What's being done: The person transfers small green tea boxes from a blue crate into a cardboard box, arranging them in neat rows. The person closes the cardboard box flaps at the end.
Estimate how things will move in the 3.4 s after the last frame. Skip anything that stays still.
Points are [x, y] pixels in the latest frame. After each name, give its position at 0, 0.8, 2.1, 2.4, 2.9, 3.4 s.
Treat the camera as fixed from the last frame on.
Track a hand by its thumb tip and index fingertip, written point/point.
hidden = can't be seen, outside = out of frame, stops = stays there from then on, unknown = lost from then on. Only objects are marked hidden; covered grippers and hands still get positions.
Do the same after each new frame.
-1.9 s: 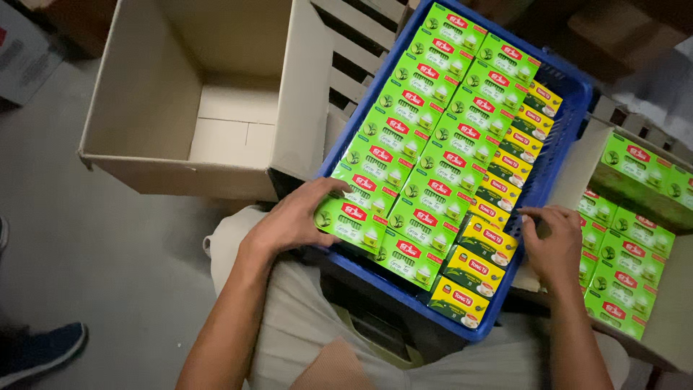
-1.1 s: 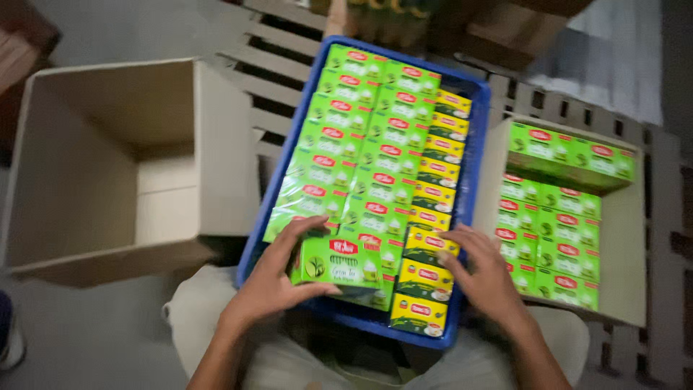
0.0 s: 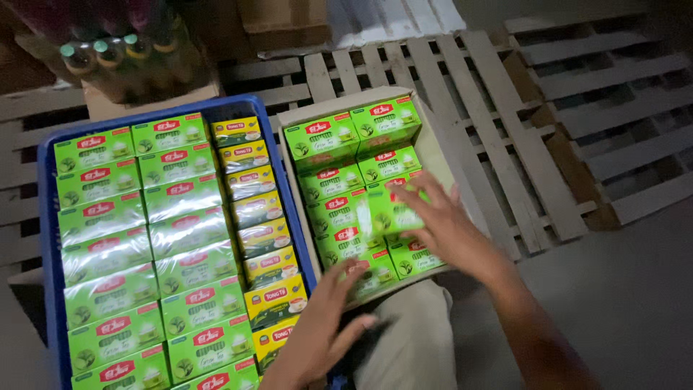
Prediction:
green tea box: [396, 206] [392, 148] [392, 151] [394, 149] [389, 154] [389, 154]
left hand: [372, 320]/[362, 268] [388, 321]/[379, 281] [387, 334]/[376, 293] [366, 341]/[382, 325] outside/[338, 373] outside
right hand: [409, 238]/[390, 192] [433, 174]/[381, 139] [392, 180]/[379, 129] [393, 173]/[382, 132] [301, 238]/[287, 205] outside/[223, 359]

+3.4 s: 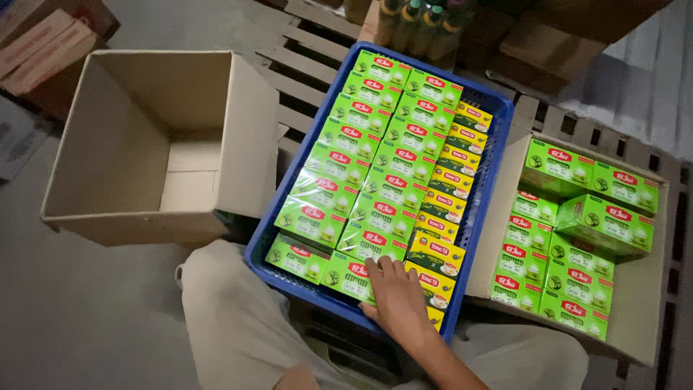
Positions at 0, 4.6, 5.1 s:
green tea box: [355, 277] [544, 195] [554, 198]
right hand: [364, 312]/[369, 267] [543, 230]/[580, 186] [560, 232]/[571, 215]

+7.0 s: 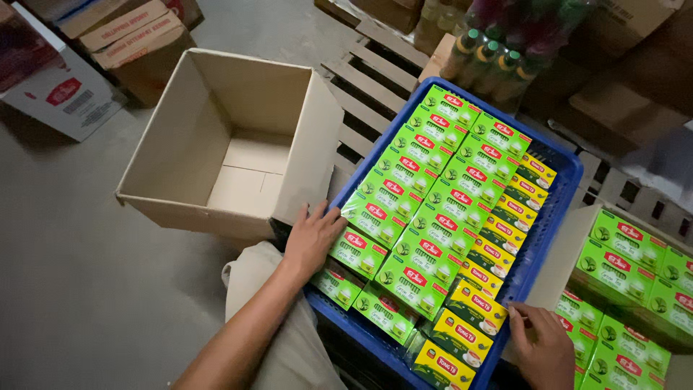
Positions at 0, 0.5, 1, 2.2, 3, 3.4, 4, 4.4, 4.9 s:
green tea box: [355, 250] [356, 249] [363, 233] [680, 373] [665, 349] [668, 347] [682, 352] stops
left hand: [330, 242]/[343, 226] [335, 271]/[345, 226] [348, 248]/[340, 217] outside/[587, 346] [556, 389]/[569, 376] [551, 389]/[563, 379] outside/[565, 383] stops
right hand: [513, 319]/[511, 314] [514, 320]/[512, 314] [545, 326]/[539, 321] outside [673, 389]/[688, 343] [569, 337]/[649, 304] [583, 339]/[649, 300] [572, 305]/[624, 275] [557, 281]/[610, 255]

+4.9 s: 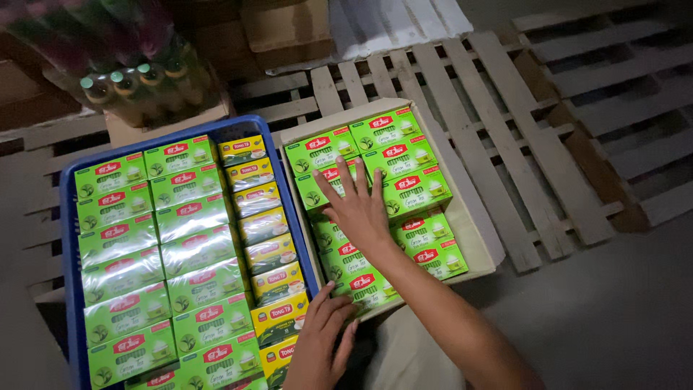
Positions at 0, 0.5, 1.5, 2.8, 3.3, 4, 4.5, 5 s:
green tea box: [220, 363] [220, 363] [220, 363] [220, 371] outside [322, 328] [349, 234] [344, 215]
left hand: [357, 330]/[360, 315] [357, 334]/[361, 318] outside/[180, 367] outside/[188, 365] outside/[147, 388] [309, 346]/[295, 297] [335, 330]/[325, 297] [362, 328]/[358, 316]
right hand: [323, 219]/[317, 177] [324, 221]/[312, 177] [338, 269]/[326, 258] [344, 263]/[338, 253] [341, 267]/[333, 258] [325, 362]/[320, 291] [351, 265]/[357, 212] [357, 241]/[333, 203]

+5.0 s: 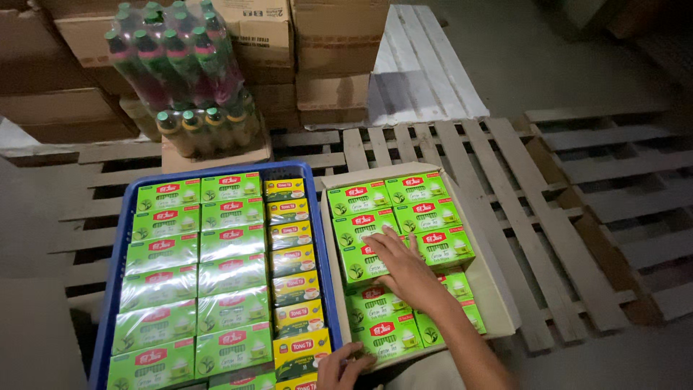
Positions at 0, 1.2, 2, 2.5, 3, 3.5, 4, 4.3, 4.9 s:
green tea box: [152, 367] [152, 367] [152, 367] [152, 367] [152, 367] [152, 367] [166, 361] [165, 364] outside
left hand: [377, 379]/[375, 365] [377, 383]/[376, 371] [374, 386]/[371, 372] outside/[367, 369] outside outside/[133, 377] [133, 379]/[135, 350] [138, 376]/[140, 347] outside/[103, 359]
right hand: [382, 288]/[365, 247] [382, 284]/[354, 249] [364, 295]/[365, 243] [361, 295]/[367, 243] [364, 314]/[363, 287] [375, 309]/[372, 298] [391, 296]/[388, 288] [392, 294]/[392, 286] [376, 304]/[374, 293]

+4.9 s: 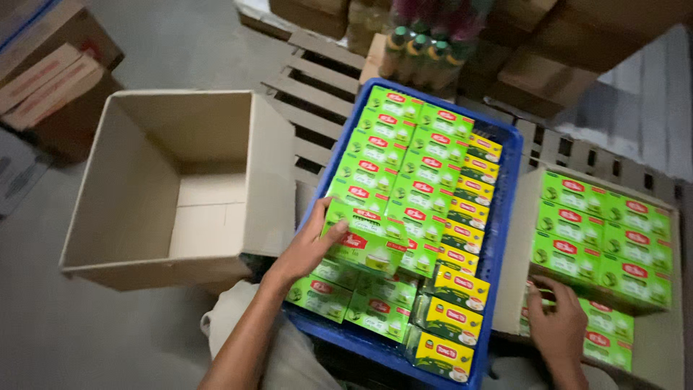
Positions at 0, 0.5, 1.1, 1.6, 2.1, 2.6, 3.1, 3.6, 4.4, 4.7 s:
green tea box: [366, 236] [509, 328] [626, 315] [614, 313] [610, 312] [627, 312] [630, 315] stops
green tea box: [416, 256] [416, 256] [416, 256] [416, 256] [416, 256] [416, 256] [416, 256] [416, 256] [416, 256] [401, 254]
left hand: [347, 231]/[343, 207] [500, 322]/[485, 281] [576, 350]/[562, 294] [566, 382]/[563, 338] [558, 378]/[556, 341] [554, 381]/[558, 335] [556, 389]/[565, 347] [489, 388]/[499, 346] [363, 282]/[377, 233] [369, 278]/[376, 234]
right hand: [534, 294]/[535, 284] [552, 348]/[523, 293] [633, 348]/[655, 305] [608, 343]/[628, 297] [583, 340]/[612, 292] [556, 324]/[616, 276] [563, 318]/[616, 276] [577, 304]/[578, 286] [523, 300]/[520, 297] [524, 300]/[522, 297]

